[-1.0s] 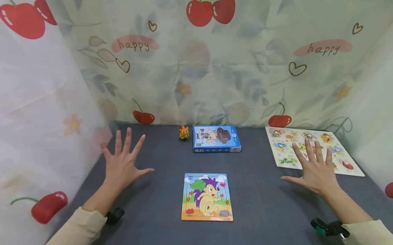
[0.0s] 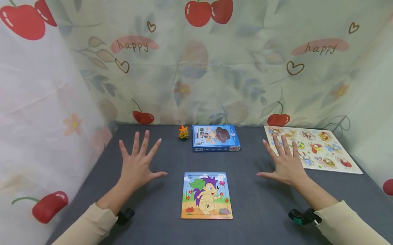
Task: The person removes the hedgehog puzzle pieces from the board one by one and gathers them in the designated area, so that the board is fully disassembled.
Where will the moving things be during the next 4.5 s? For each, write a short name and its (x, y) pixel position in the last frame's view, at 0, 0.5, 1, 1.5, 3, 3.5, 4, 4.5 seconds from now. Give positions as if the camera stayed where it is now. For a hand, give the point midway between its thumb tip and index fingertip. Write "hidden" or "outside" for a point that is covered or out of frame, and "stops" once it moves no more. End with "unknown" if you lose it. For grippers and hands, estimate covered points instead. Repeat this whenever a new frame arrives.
right hand: (258, 156) (240, 157) (223, 158) (204, 167) (191, 178) (193, 174) (191, 174) (196, 173)

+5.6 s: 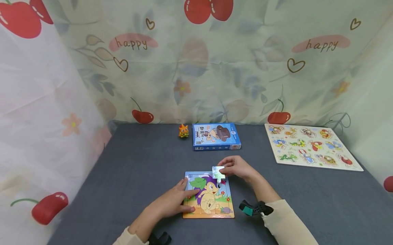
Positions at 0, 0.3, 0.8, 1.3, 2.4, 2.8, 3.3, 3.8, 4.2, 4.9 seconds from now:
blue sky and green leaf puzzle piece: (219, 173) (226, 173) (235, 173) (243, 174) (247, 178) stops
right hand: (218, 166) (225, 166) (233, 166) (242, 167) (245, 172) (245, 171) (232, 167) (209, 173) (203, 175) (201, 178)

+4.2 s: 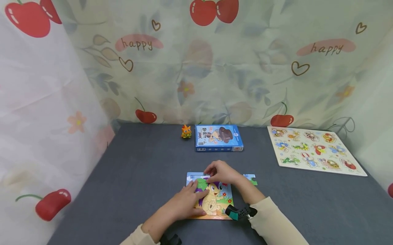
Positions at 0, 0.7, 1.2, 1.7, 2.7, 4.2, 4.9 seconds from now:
green leaf and purple spikes puzzle piece: (208, 181) (208, 181) (208, 181) (208, 180) (210, 180) (246, 174) (265, 175)
right hand: (205, 176) (203, 178) (205, 175) (208, 175) (210, 174) (245, 166) (263, 166)

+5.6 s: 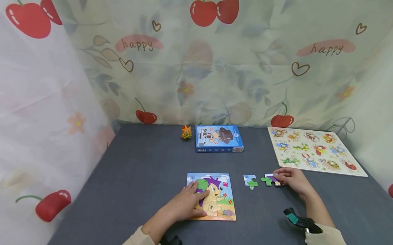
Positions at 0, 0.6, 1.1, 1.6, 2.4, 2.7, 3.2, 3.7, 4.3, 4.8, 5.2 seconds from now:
right hand: (270, 171) (270, 175) (269, 174) (269, 175) (252, 169) (237, 169) (221, 172) (217, 177) (216, 177) (220, 175) (220, 174)

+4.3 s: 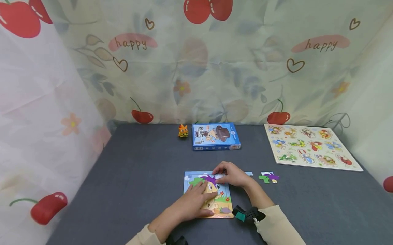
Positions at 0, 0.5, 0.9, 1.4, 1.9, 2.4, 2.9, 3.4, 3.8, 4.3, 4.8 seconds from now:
pink butterfly and sky puzzle piece: (219, 180) (219, 180) (219, 179) (232, 176) (250, 172) (269, 173) (288, 175) (292, 177) stops
right hand: (213, 175) (217, 174) (218, 173) (230, 169) (248, 165) (266, 165) (284, 166) (288, 169) (287, 170) (289, 170) (279, 167)

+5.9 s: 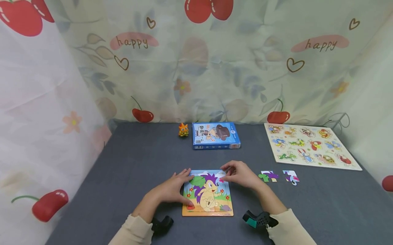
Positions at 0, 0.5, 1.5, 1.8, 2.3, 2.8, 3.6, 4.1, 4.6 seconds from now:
red flower and purple spikes puzzle piece: (193, 191) (193, 191) (193, 191) (193, 191) (194, 191) (194, 191) (194, 190) (196, 191) (208, 188)
right hand: (220, 172) (201, 181) (197, 186) (198, 186) (198, 185) (198, 185) (197, 183) (199, 183) (210, 180)

